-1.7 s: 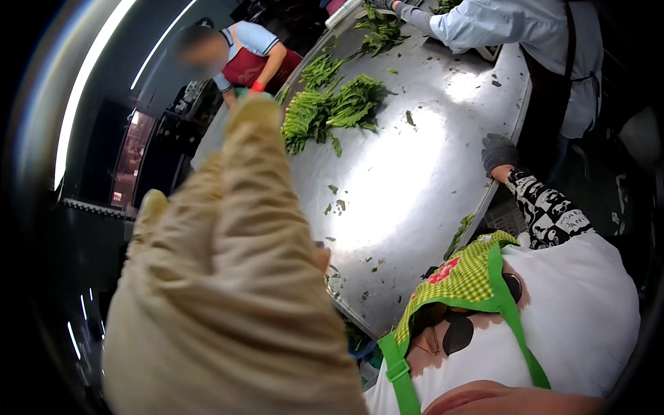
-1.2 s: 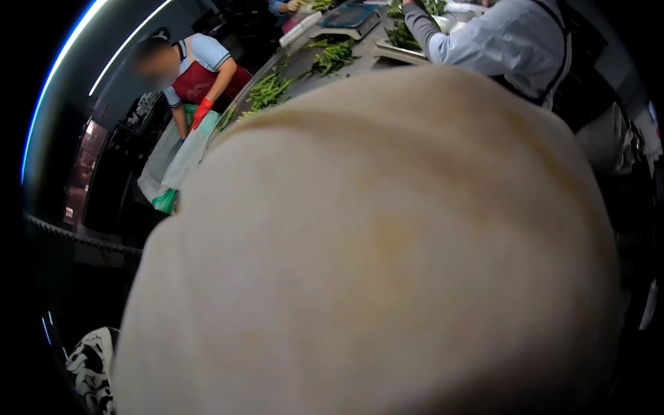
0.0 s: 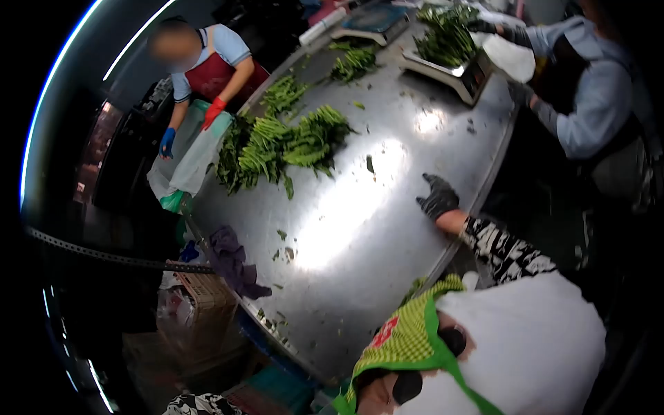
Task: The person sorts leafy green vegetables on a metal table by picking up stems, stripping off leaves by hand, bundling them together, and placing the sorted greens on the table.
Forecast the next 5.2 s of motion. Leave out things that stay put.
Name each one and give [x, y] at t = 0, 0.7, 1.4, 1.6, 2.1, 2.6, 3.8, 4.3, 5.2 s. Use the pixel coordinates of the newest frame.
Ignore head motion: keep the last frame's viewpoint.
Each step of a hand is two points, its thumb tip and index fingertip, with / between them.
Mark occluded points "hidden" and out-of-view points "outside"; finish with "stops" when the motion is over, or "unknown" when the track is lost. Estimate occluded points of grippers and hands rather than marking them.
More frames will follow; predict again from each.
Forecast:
pile of leafy greens: [316, 136] [311, 134] [323, 207] [329, 215] [320, 192] [313, 191] stops
bunch of green stems: hidden hidden hidden hidden hidden [339, 199] [317, 256] [321, 254] [318, 247]
left hand: [414, 249]/[443, 146] [250, 249]/[204, 184] [332, 256]/[309, 244] [315, 257]/[288, 258] [314, 209]/[291, 190] [350, 222]/[353, 216] [355, 249]/[350, 244] [346, 248]/[348, 245] [339, 241]/[344, 233]
right hand: [418, 200]/[424, 175] [318, 142]/[319, 126] [337, 251]/[337, 220] [371, 220]/[371, 217] [390, 208]/[392, 201] [371, 214]/[368, 216] [364, 248]/[365, 249] [368, 201]/[366, 179] [363, 237]/[364, 235]

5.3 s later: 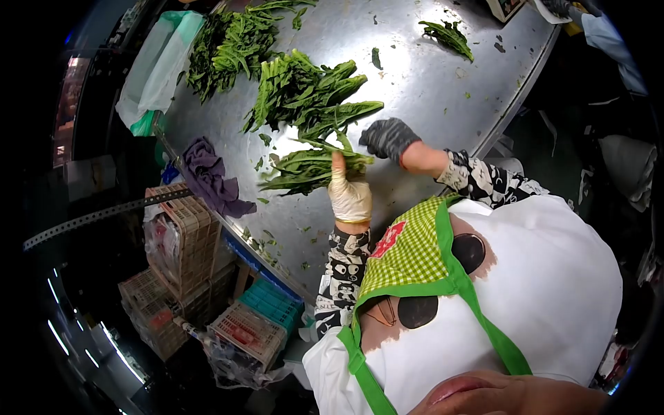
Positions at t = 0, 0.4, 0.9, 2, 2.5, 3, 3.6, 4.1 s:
bunch of green stems: [313, 169] [306, 170] [301, 180] [308, 153] [308, 163] [299, 168] [308, 155] [306, 152]
left hand: [333, 158]/[338, 148] [335, 158]/[345, 152] [325, 168]/[335, 162] [337, 155]/[341, 149] [337, 155]/[338, 148] [324, 157]/[330, 154] [326, 156]/[329, 149] [334, 153]/[338, 146]
right hand: [367, 146]/[364, 145] [356, 155]/[358, 151] [354, 155]/[355, 164] [356, 164]/[363, 152] [363, 153]/[360, 148] [355, 164]/[358, 151] [361, 149]/[355, 149] [360, 156]/[359, 154]

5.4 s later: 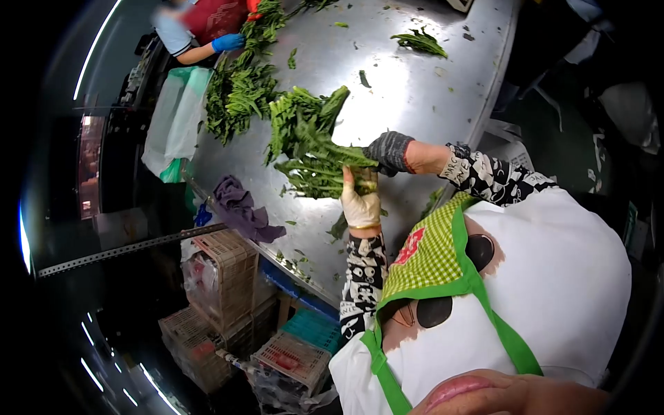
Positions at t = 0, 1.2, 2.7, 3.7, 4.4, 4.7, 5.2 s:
bunch of green stems: [324, 169] [328, 158] [388, 47] [405, 33] stops
bunch of green stems: hidden hidden hidden [325, 174] [323, 176] [327, 178] [312, 204]
left hand: [343, 171]/[347, 163] [361, 156]/[364, 150] [420, 113]/[383, 92] [347, 169]/[353, 167] [331, 181]/[345, 174] [337, 182]/[345, 177] [324, 189]/[329, 185]
right hand: [365, 153]/[367, 163] [378, 160]/[382, 156] [379, 68]/[385, 39] [365, 163]/[370, 161] [361, 178]/[368, 177] [371, 186]/[368, 185] [361, 189]/[364, 179]

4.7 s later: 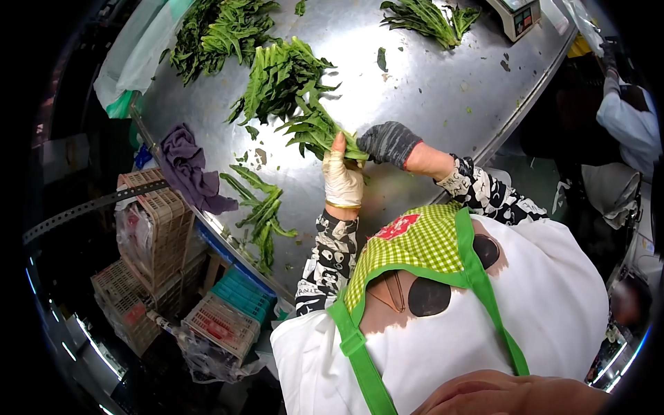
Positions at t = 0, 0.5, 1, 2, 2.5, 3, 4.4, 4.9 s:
bunch of green stems: [322, 131] [299, 156] [298, 165] [269, 204] [350, 134] [341, 152] [389, 120] outside
left hand: [337, 137]/[343, 134] [320, 142]/[322, 139] [344, 139]/[339, 141] [284, 177]/[282, 165] [392, 151]/[390, 145] [364, 150]/[365, 151] [418, 169]/[401, 143] [401, 176]/[386, 151]
right hand: [368, 151]/[364, 149] [360, 151]/[361, 142] [356, 140]/[352, 135] [389, 95]/[392, 95] [403, 157]/[404, 155] [402, 134]/[402, 143] [394, 158]/[403, 116] [481, 11]/[497, 1]

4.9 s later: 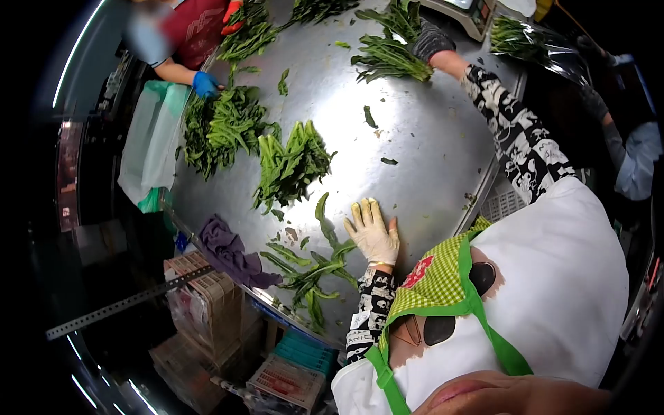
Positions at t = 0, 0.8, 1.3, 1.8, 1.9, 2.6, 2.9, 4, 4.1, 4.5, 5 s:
bunch of green stems: [399, 21] [406, 36] hidden hidden hidden hidden hidden hidden hidden hidden hidden
bunch of green stems: hidden [329, 160] [339, 222] [328, 221] [330, 223] [332, 223] [331, 228] [328, 221] [330, 217] [335, 220] [346, 189]
left hand: [390, 219]/[372, 203] [355, 235]/[351, 229] [344, 213]/[351, 206] [353, 214]/[356, 208] [353, 212]/[355, 207] [357, 212]/[348, 205] [350, 210]/[349, 199] [350, 211]/[356, 201] [353, 209]/[359, 199] [365, 208]/[357, 200] [399, 202]/[387, 189]
right hand: [406, 45]/[417, 25] [349, 164]/[353, 154] [371, 190]/[368, 191] [371, 216]/[374, 209] [371, 212]/[373, 207] [313, 135]/[312, 129] [352, 164]/[360, 153] [368, 212]/[368, 201] [373, 205]/[374, 201] [366, 198]/[366, 201] [361, 203]/[354, 160]

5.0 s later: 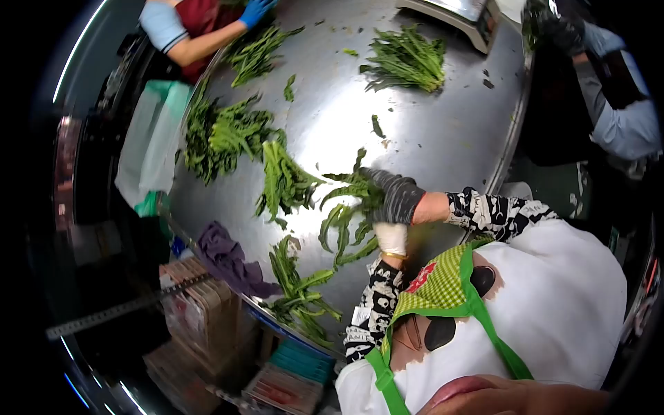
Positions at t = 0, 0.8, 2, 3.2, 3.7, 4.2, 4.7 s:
bunch of green stems: [355, 199] [394, 56] hidden hidden hidden hidden hidden
bunch of green stems: hidden hidden [285, 139] [311, 278] [299, 258] [290, 239] [300, 239]
loose green leaves: [301, 290] [279, 289] [290, 300] stops
left hand: [405, 213]/[393, 199] [302, 254]/[293, 251] [345, 247]/[336, 243] [332, 241]/[335, 243] [320, 233]/[318, 224] [306, 232]/[313, 230] [317, 238]/[325, 224]
right hand: [370, 214]/[363, 169] [280, 147]/[269, 144] [320, 168]/[319, 171] [340, 232]/[344, 234] [306, 177]/[315, 170] [329, 209]/[332, 210] [341, 238]/[342, 231]

